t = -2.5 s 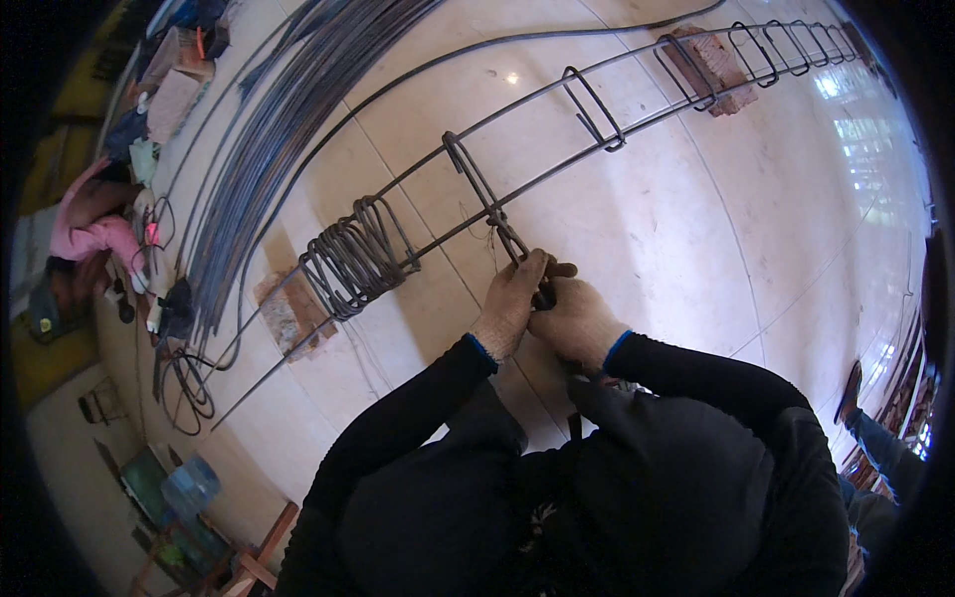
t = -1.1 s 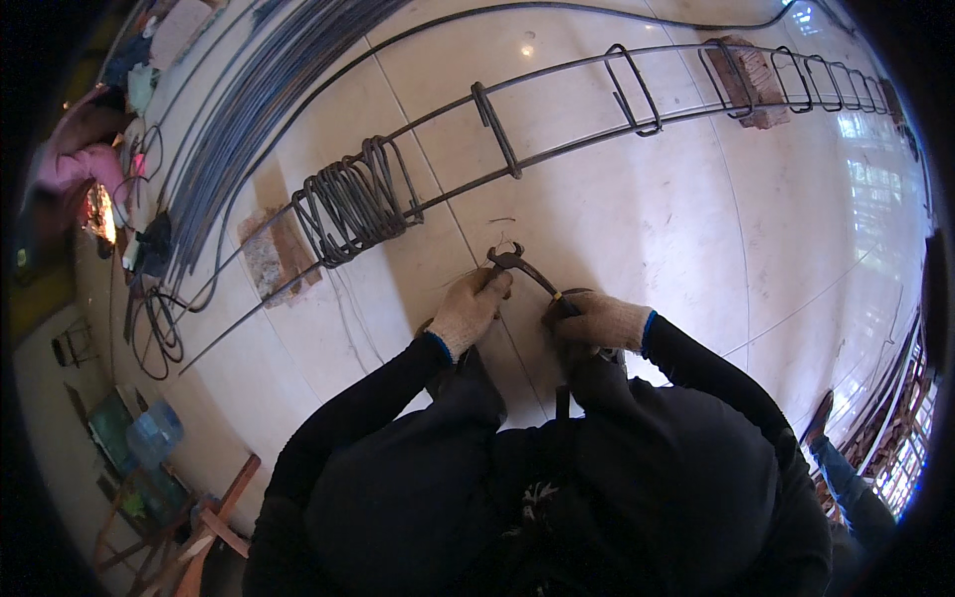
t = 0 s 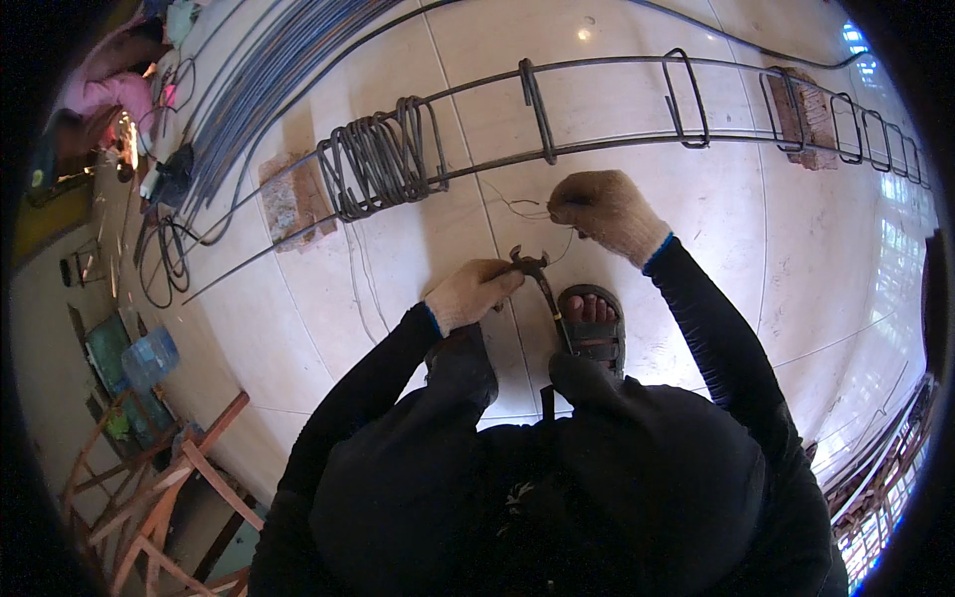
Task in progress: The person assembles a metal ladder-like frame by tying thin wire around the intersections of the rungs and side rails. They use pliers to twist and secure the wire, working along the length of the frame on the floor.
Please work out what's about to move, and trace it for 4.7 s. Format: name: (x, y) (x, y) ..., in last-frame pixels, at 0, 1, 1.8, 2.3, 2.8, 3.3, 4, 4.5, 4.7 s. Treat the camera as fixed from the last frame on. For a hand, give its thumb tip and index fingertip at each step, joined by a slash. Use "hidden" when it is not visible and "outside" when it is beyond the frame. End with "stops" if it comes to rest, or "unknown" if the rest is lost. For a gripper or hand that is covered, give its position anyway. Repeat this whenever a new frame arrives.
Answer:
black steel pincer pliers: (537, 284) (516, 281) stops
short piece of tie wire: (543, 213) (510, 235) hidden hidden hidden hidden (535, 236) (529, 218) (529, 248)
left hand: (517, 273)/(510, 284) (494, 250)/(506, 270) (489, 250)/(487, 262) (475, 271)/(477, 271) (469, 286)/(478, 296) (475, 286)/(482, 296) (502, 247)/(504, 219) (504, 232)/(507, 237) (510, 253)/(511, 242)
right hand: (558, 216)/(556, 213) (527, 224)/(519, 210) (520, 246)/(523, 229) (521, 255)/(526, 246) (520, 273)/(521, 277) (556, 277)/(538, 258) (566, 237)/(554, 246) (548, 229)/(553, 213) (546, 264)/(549, 262)

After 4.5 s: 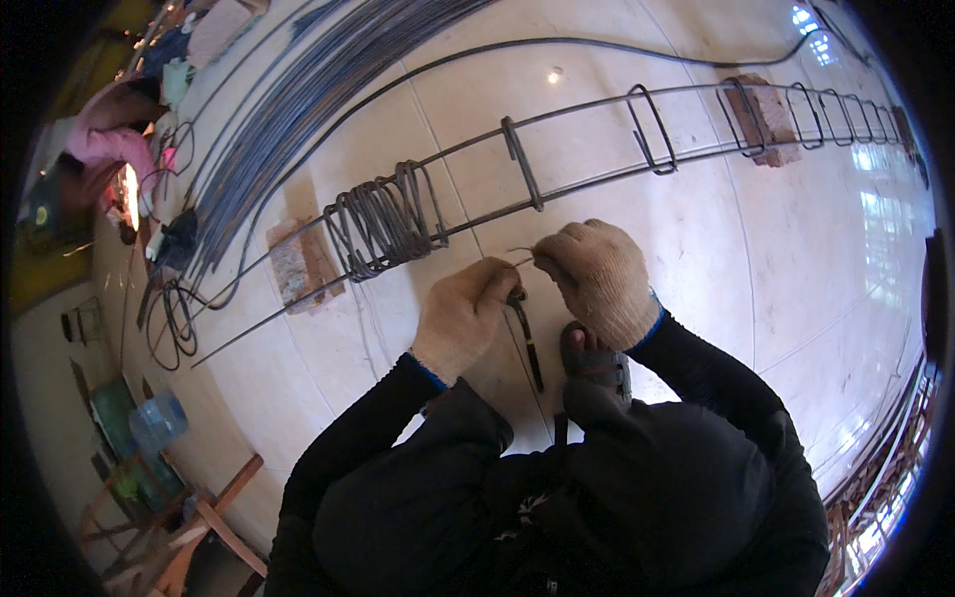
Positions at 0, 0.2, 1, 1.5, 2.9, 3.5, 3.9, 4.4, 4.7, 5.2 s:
short piece of tie wire: (525, 261) (522, 290) (522, 304) hidden (592, 265) (592, 270) (591, 263) (557, 280) stops
bunch of rectangular steel stirrups: (384, 221) (384, 221) (384, 221) (384, 221) (328, 250) (318, 252) (324, 247) (328, 254) stops
single rectangular steel stirrup: hidden hidden hidden hidden (428, 202) (423, 212) (395, 194) stops
left hand: (505, 277)/(507, 282) (512, 296)/(511, 286) (519, 309)/(516, 296) (516, 324)/(508, 325) (362, 265)/(338, 201) (428, 254)/(408, 157) (367, 270)/(342, 194) (423, 301)/(385, 275) (403, 278)/(403, 261) (418, 255)/(416, 235)
right hand: (544, 269)/(546, 255) (545, 301)/(548, 299) (544, 311)/(556, 311) (543, 311)/(535, 286) (613, 262)/(615, 262) (612, 263)/(614, 263) (612, 259)/(612, 258) (569, 277)/(573, 260) (403, 265)/(377, 225) (412, 244)/(392, 210)

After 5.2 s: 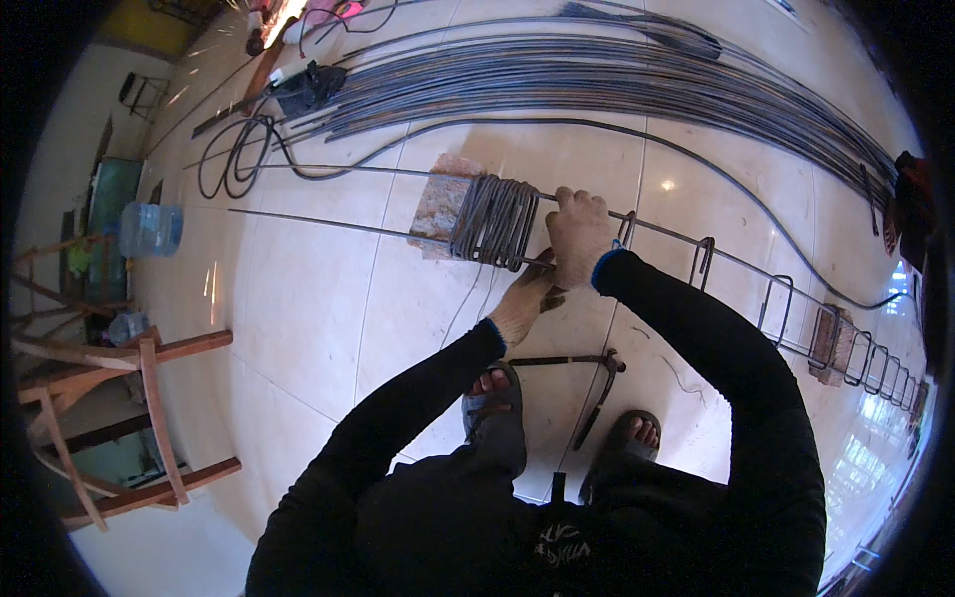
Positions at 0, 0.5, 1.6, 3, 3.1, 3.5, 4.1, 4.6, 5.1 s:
ladder-like rebar frame: (731, 279) (732, 264) (731, 258) (721, 274) stops
bunch of rectangular steel stirrups: (494, 222) (488, 212) (365, 178) (380, 199) (379, 200) (381, 196) stops
left hand: (555, 277)/(555, 258) (542, 240)/(539, 223) (370, 166)/(385, 148) (407, 224)/(416, 228) (403, 224)/(412, 227) (402, 217)/(416, 215) (471, 246)/(411, 232) (461, 249)/(399, 230) (453, 237)/(400, 238)
right hand: (563, 268)/(563, 227) (569, 249)/(562, 206) (569, 228)/(559, 192) (554, 209)/(549, 206) (550, 208)/(548, 205) (541, 207)/(547, 204) (544, 201)/(544, 201) (539, 202)/(542, 203) (538, 206)/(539, 204)

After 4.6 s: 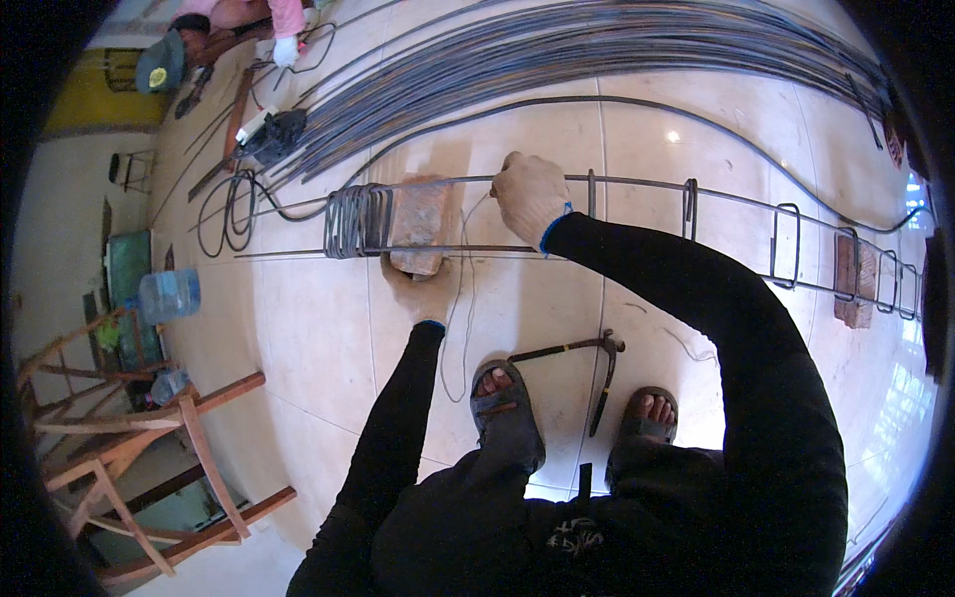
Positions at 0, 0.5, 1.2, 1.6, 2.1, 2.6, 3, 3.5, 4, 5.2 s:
single rectangular steel stirrup: (591, 204) (591, 204) (594, 223) (583, 225) (528, 213) (532, 214) (536, 219) (527, 218) (528, 217) (536, 216)
left hand: (445, 256)/(382, 251) (435, 247)/(386, 258) (448, 252)/(389, 254) (550, 290)/(538, 259) (537, 266)/(524, 247) (532, 255)/(520, 245) (537, 264)/(519, 248) (543, 259)/(516, 249) (542, 262)/(526, 253) (530, 254)/(527, 246)
right hand: (502, 195)/(507, 194) (502, 199)/(504, 196) (605, 258)/(602, 166) (579, 261)/(575, 174) (550, 254)/(548, 199) (641, 366)/(639, 348) (657, 351)/(657, 331) (654, 334)/(652, 316) (575, 184)/(572, 176) (559, 262)/(640, 209)

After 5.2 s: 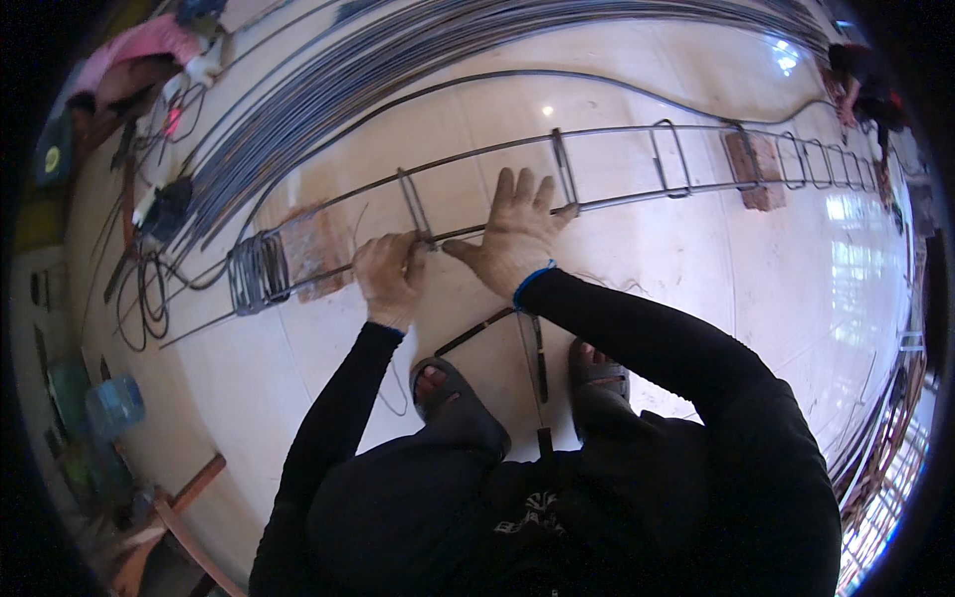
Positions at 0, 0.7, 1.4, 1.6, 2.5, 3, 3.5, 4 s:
black steel pincer pliers: (528, 328) (528, 328) (528, 328) (528, 328) (501, 332) (515, 350) (552, 327) (620, 297)
long folded tie wire: (392, 373) (392, 373) (392, 373) (392, 373) (392, 373) (392, 373) (370, 393) (310, 471)
left hand: (422, 246)/(417, 239) (426, 244)/(419, 240) (398, 206)/(398, 211) (381, 227)/(366, 222) (503, 383)/(492, 368) (388, 341)/(355, 341) (356, 447)/(351, 445) (330, 487)/(323, 493)
right hand: (451, 244)/(513, 170) (446, 246)/(516, 169) (439, 247)/(512, 170) (449, 260)/(494, 181) (477, 339)/(472, 340) (510, 356)/(487, 353) (542, 341)/(528, 344) (611, 298)/(613, 296)

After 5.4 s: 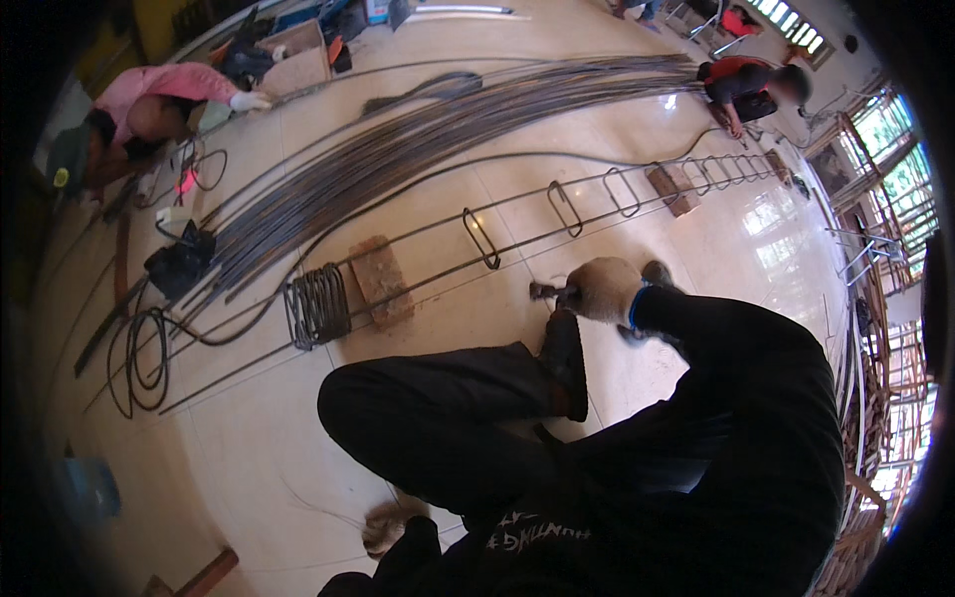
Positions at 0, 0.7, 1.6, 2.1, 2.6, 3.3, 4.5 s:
black steel pincer pliers: (570, 294) (527, 289) (546, 288) (607, 292) stops
long folded tie wire: (336, 515) (338, 516) (518, 296) (519, 278) (512, 284) (515, 297) (518, 297)
left hand: (374, 460)/(363, 468) (347, 510)/(340, 521) (516, 307)/(518, 316) (523, 292)/(530, 302) (524, 313)/(524, 317) (510, 285)/(513, 285) (502, 280)/(502, 273)
right hand: (574, 305)/(580, 300) (516, 310)/(509, 309) (527, 287)/(524, 297) (602, 288)/(605, 290) (518, 293)/(515, 288) (517, 306)/(510, 310) (512, 320)/(505, 326)

